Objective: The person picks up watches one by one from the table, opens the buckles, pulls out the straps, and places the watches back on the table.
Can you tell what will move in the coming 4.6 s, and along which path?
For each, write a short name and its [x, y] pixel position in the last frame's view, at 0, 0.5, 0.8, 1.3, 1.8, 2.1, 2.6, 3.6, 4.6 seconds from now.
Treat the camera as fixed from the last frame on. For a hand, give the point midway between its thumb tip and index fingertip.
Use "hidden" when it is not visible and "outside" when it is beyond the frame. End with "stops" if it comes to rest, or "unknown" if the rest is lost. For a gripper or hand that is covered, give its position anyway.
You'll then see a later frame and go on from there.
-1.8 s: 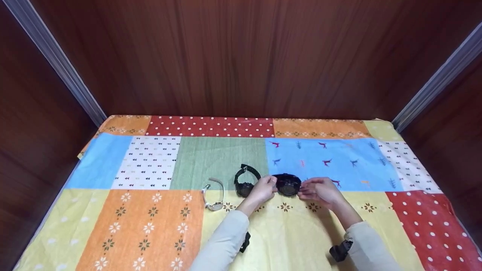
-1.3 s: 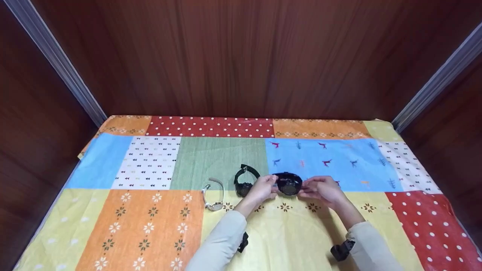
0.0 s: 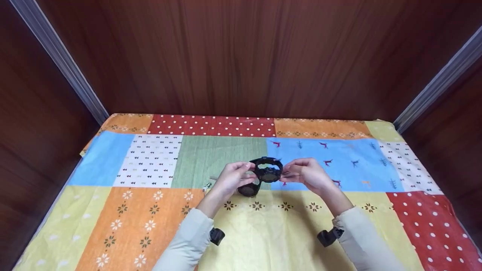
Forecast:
left hand: [256, 163] [252, 163] [254, 164] [250, 164] [257, 166] [257, 169] [258, 169] [264, 170] [271, 171]
right hand: [288, 166] [281, 165] [281, 166] [279, 165] [279, 168] [278, 169] [277, 169] [274, 171] [270, 174]

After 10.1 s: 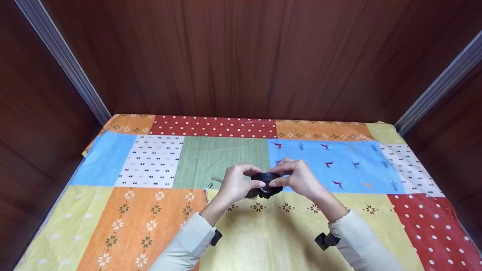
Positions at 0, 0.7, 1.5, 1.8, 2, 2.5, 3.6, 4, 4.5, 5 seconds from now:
right hand: [271, 175] [276, 174] [282, 172] [284, 173] [285, 173] [284, 173] [285, 170] [286, 171] [285, 170] [282, 169]

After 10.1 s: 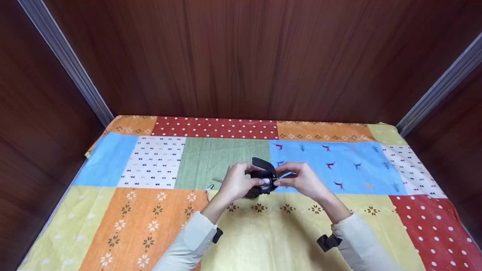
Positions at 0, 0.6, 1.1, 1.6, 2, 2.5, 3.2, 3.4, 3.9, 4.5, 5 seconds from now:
large black sports watch: [267, 181] [266, 181] [266, 182] [266, 184] [265, 184] [265, 185] [265, 186] [265, 186] [265, 188] stops

